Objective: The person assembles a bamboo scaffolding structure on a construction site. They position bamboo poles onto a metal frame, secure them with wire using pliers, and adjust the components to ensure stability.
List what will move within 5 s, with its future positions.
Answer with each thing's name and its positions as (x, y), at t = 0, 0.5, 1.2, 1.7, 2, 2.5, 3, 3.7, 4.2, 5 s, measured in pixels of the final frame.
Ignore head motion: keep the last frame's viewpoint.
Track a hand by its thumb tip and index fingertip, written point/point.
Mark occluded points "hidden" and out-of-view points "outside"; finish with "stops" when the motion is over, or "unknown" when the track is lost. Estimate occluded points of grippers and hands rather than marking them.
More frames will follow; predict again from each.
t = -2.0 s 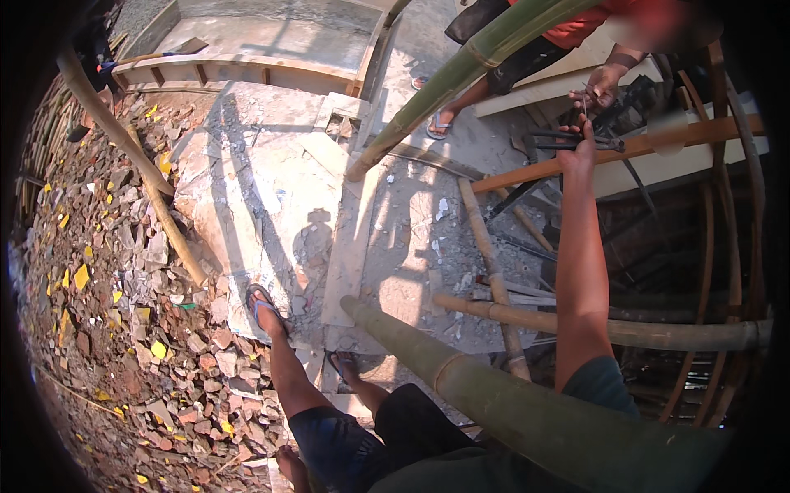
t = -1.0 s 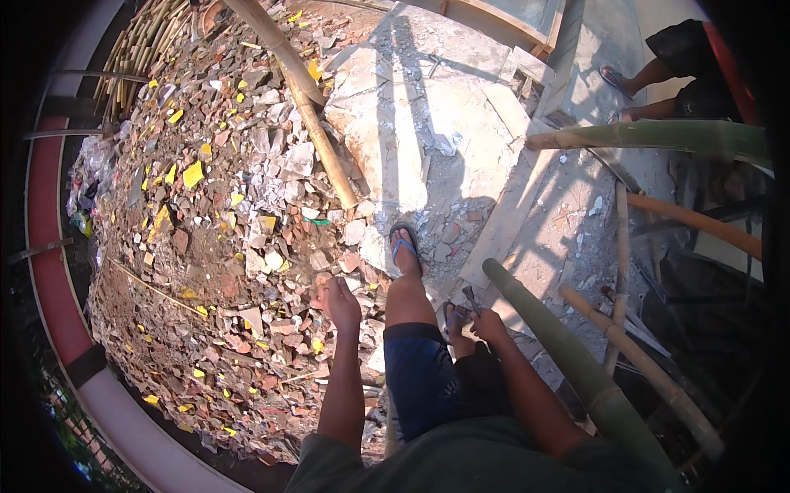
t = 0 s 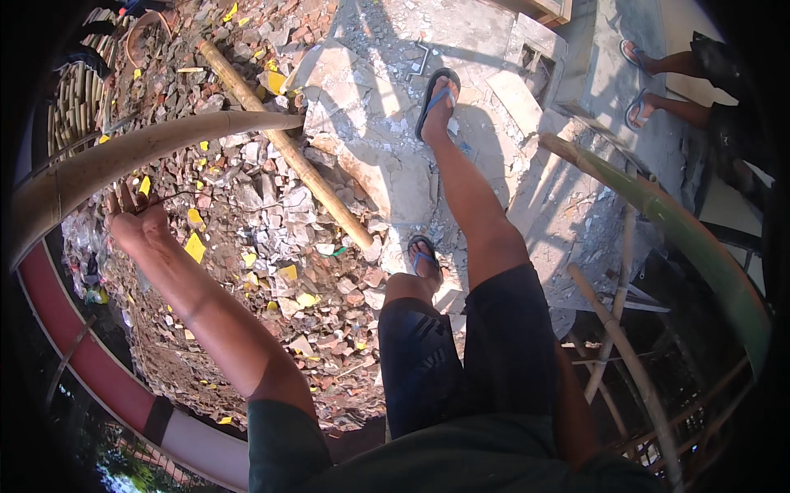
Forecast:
dark metal pincer pliers: (582, 270) (582, 226) (604, 108) (578, 26) outside outside outside hidden hidden outside
dark tie wire: (163, 201) (188, 225) (220, 236) (248, 246) (215, 308) hidden hidden hidden hidden hidden
left hand: (116, 205)/(112, 194) (123, 249)/(139, 227) (178, 279)/(182, 265) (205, 278)/(214, 263) (194, 349)/(195, 313) (150, 181)/(188, 165) unknown
right hand: (469, 165)/(470, 166) (564, 171)/(559, 179) (575, 38)/(580, 56) outside outside outside unknown

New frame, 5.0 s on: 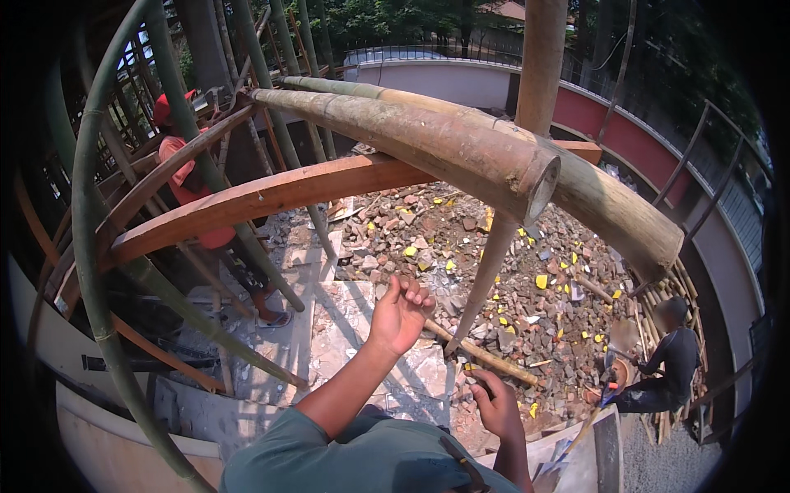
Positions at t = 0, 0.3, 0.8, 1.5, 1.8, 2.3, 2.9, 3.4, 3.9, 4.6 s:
dark tie wire: (452, 351) (505, 352) (466, 70) (436, 106) (440, 139) (454, 150) (432, 149) (384, 150) (375, 147) (340, 132)
left hand: (389, 273)/(403, 288) (417, 304)/(427, 324) (396, 162)/(387, 146) (394, 186)/(409, 189) (425, 187)/(422, 201) (436, 199)/(439, 202) (430, 201)/(425, 197) (415, 191)/(416, 196) (408, 193)/(407, 198) (392, 188)/(392, 202)
right hand: (474, 387)/(471, 372) (575, 394)/(572, 378) (507, 54)/(502, 49) (466, 90)/(475, 96) (393, 188)/(405, 180) (415, 198)/(418, 200) (434, 209)/(432, 204) (424, 202)/(421, 190) (417, 195)/(418, 187) (409, 180)/(412, 175)

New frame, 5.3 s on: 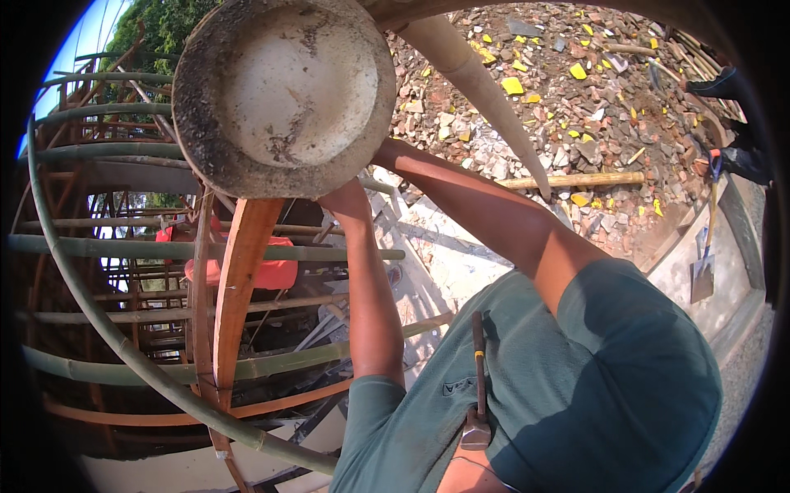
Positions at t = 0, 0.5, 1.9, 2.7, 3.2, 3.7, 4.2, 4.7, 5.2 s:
dark tie wire: (244, 168) (245, 180) (255, 147) (253, 148) (254, 149) (255, 149) (252, 155) (254, 163) (236, 180)
left hand: (311, 156)/(327, 153) (328, 167)/(330, 151) (339, 120)/(335, 109) (317, 134)/(316, 125) (322, 152)/(332, 148) (317, 142)/(316, 131) (315, 141)/(315, 138) (323, 156)/(335, 181) (349, 122)/(380, 120)
right hand: (311, 130)/(300, 129) (323, 169)/(314, 162) (317, 161)/(331, 151) (322, 153)/(325, 152) (323, 159)/(333, 150) (321, 149)/(323, 141) (328, 147)/(325, 139) (314, 122)/(305, 120) (320, 159)/(326, 175)

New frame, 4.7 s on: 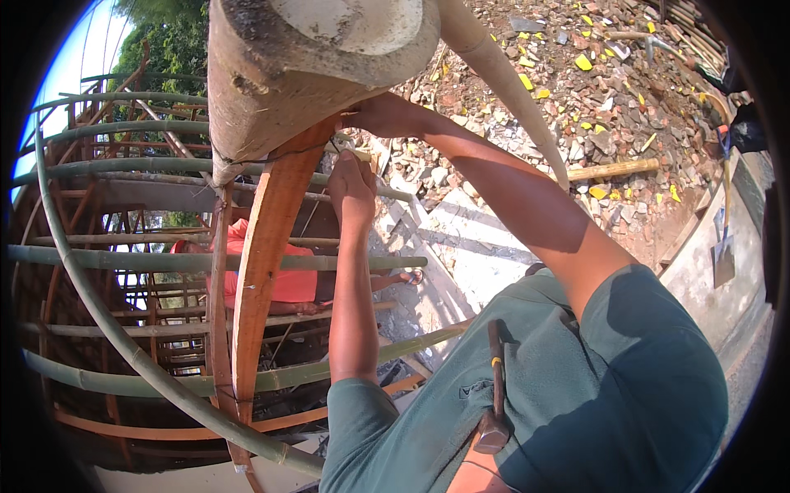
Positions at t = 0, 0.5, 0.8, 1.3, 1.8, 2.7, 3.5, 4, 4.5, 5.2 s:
dark metal pincer pliers: (497, 381) (497, 381) (497, 381) (497, 381) (497, 381) hidden (595, 348) (609, 270) (699, 327) (680, 299)
dark tie wire: (272, 159) (253, 176) (261, 179) (301, 136) (356, 100) (311, 128) (329, 87) (266, 141) hidden hidden
left hand: (342, 150)/(356, 175) (368, 112)/(400, 106) (360, 219)/(390, 223) (346, 144)/(373, 124) (393, 117)/(391, 114) (371, 121)/(389, 117) (378, 118)/(372, 111) (333, 133)/(351, 119) (315, 154)/(321, 131) (351, 153)/(366, 150)
right hand: (332, 115)/(323, 115) (340, 154)/(347, 169) (350, 173)/(347, 182) (377, 155)/(388, 158) (420, 86)/(429, 76) (720, 353)/(697, 362) (598, 309)/(589, 297) (607, 273)/(605, 275) (703, 319)/(701, 318) (677, 301)/(675, 296)

